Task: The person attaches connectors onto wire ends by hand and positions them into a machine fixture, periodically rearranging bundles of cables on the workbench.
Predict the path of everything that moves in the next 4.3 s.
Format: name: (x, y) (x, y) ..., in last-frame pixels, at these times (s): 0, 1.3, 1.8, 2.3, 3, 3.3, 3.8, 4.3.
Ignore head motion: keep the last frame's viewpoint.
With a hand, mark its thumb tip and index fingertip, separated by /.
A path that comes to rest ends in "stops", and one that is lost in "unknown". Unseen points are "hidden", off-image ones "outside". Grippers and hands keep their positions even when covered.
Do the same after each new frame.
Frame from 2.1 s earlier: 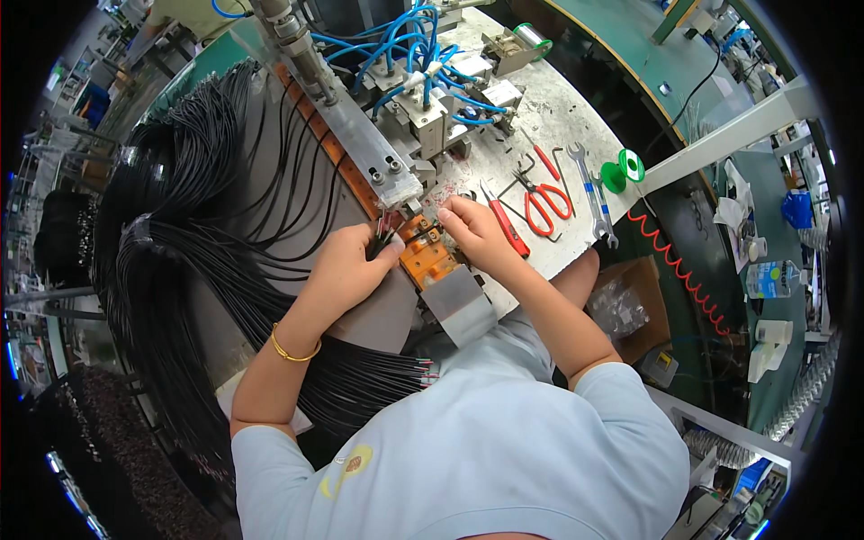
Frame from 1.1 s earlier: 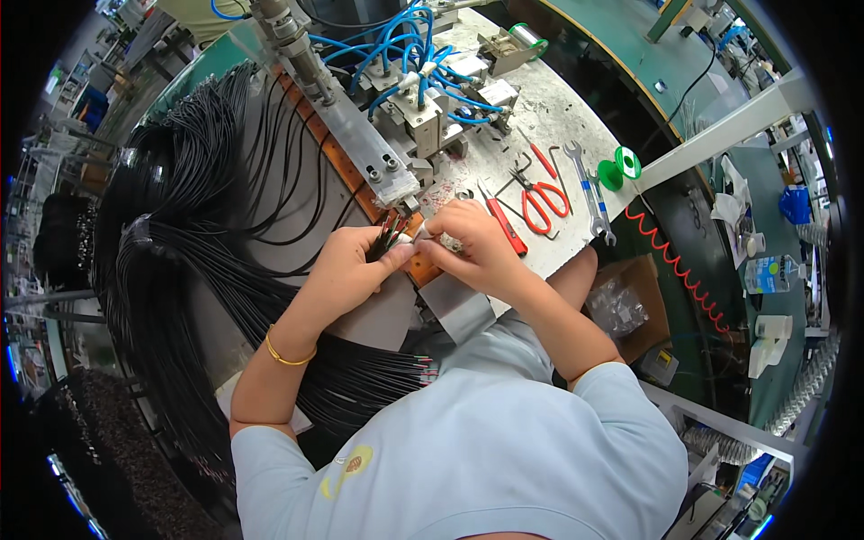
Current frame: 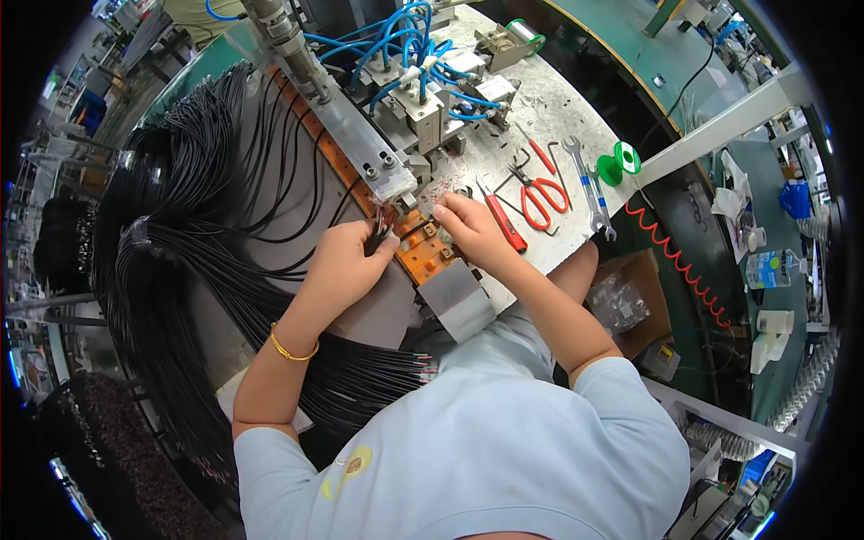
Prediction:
left hand: (395, 237)/(383, 244) (411, 249)/(406, 255) (414, 244)/(406, 248) (398, 240)/(389, 233) (414, 246)/(400, 257) (415, 246)/(406, 256) (400, 234)/(396, 230) (390, 241)/(381, 232)
right hand: (435, 213)/(443, 219) (428, 245)/(424, 236) (427, 233)/(434, 231) (432, 213)/(440, 215) (430, 243)/(429, 233) (430, 235)/(431, 230) (436, 211)/(442, 214) (432, 209)/(439, 215)

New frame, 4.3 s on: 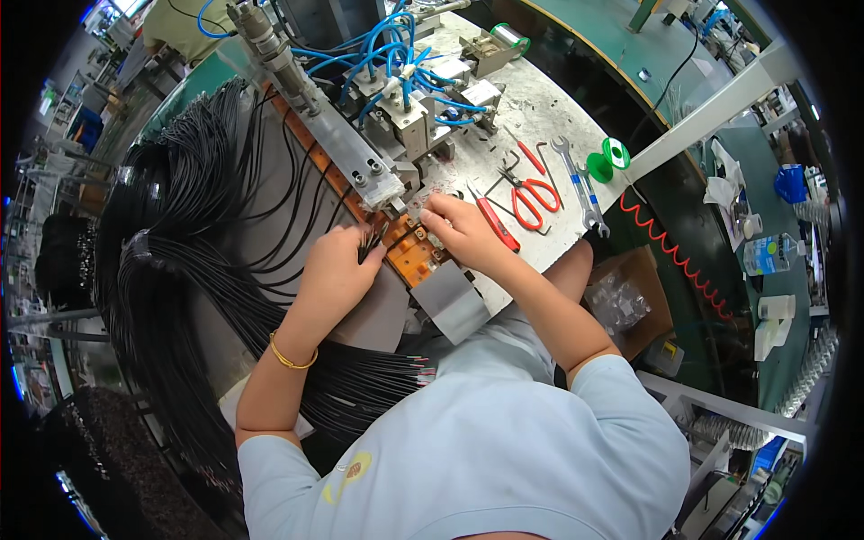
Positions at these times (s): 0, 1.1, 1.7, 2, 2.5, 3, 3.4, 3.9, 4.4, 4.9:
left hand: (384, 246)/(375, 237) (385, 247)/(380, 256) (381, 249)/(372, 236) (388, 242)/(379, 237) (398, 256)/(393, 260) (396, 249)/(388, 253) (394, 242)/(383, 243) (389, 245)/(372, 240) (390, 238)/(388, 244) (402, 252)/(395, 256)
right hand: (424, 213)/(431, 219) (397, 238)/(401, 239) (419, 217)/(425, 220) (430, 214)/(436, 222) (416, 245)/(415, 236) (417, 239)/(424, 233) (418, 232)/(423, 233) (426, 213)/(432, 222) (425, 215)/(433, 221) (416, 239)/(419, 232)

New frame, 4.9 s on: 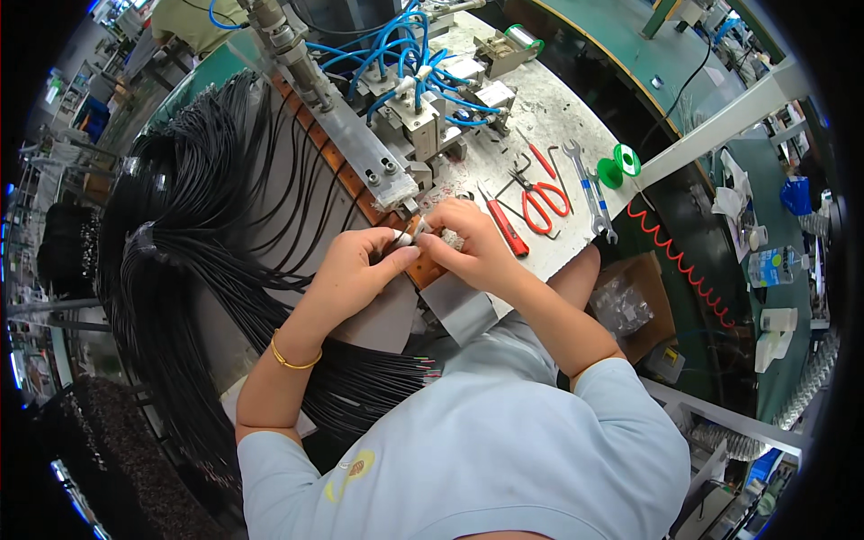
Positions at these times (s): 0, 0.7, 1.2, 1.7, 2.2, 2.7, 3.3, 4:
left hand: (412, 254)/(404, 258) (406, 248)/(399, 250) (400, 246)/(395, 246) (408, 247)/(403, 252) (415, 251)/(409, 253) (397, 241)/(380, 233) (411, 251)/(408, 248) (405, 254)/(400, 259)
right hand: (426, 241)/(429, 234) (428, 228)/(431, 235) (440, 217)/(449, 221) (425, 245)/(426, 236) (426, 240)/(428, 233) (435, 216)/(444, 223) (426, 239)/(430, 231) (421, 243)/(426, 242)

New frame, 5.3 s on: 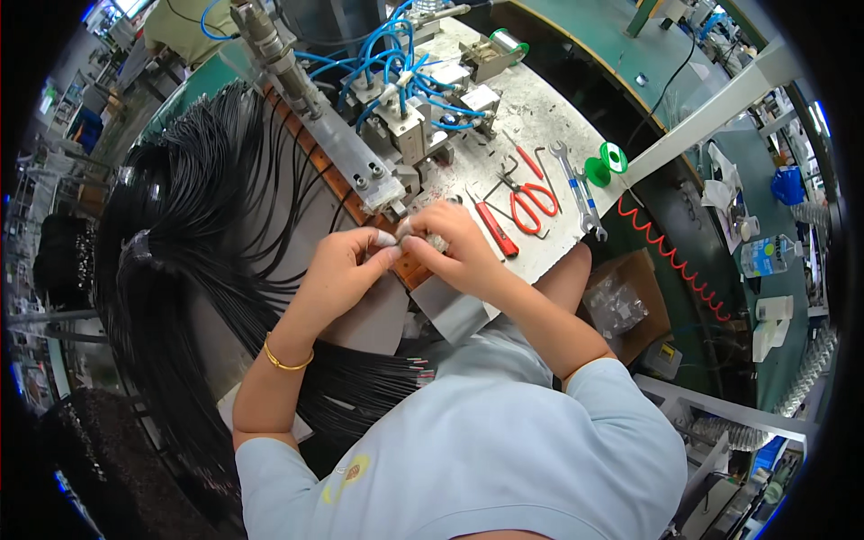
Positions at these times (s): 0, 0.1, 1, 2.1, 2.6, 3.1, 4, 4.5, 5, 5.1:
bunch of black cables with stripped ends: (370, 251) (367, 257) (354, 251) (350, 227) (368, 260) stops
left hand: (393, 255)/(391, 252) (393, 262)/(391, 259) (381, 250)/(376, 252) (366, 235)/(356, 239) (397, 262)/(395, 262) (391, 255)/(389, 256) (393, 256)/(385, 259) (398, 257)/(391, 258) (394, 258)/(382, 256) (394, 260)/(381, 256)
right hand: (415, 238)/(419, 233) (410, 253)/(412, 243) (405, 246)/(410, 243) (434, 212)/(438, 230) (410, 253)/(414, 245) (414, 245)/(417, 241) (427, 224)/(436, 231) (414, 234)/(419, 224) (410, 253)/(408, 241) (412, 254)/(409, 242)

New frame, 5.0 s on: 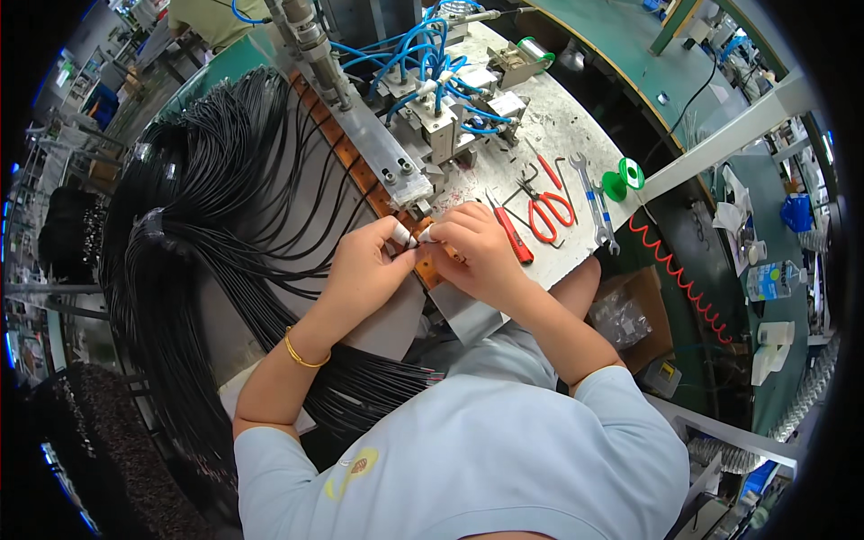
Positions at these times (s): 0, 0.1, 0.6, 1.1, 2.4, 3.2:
right hand: (433, 247)/(433, 235) (435, 249)/(434, 236) (435, 248)/(432, 239) (437, 249)/(442, 245) (434, 252)/(434, 238) (437, 258)/(441, 251)

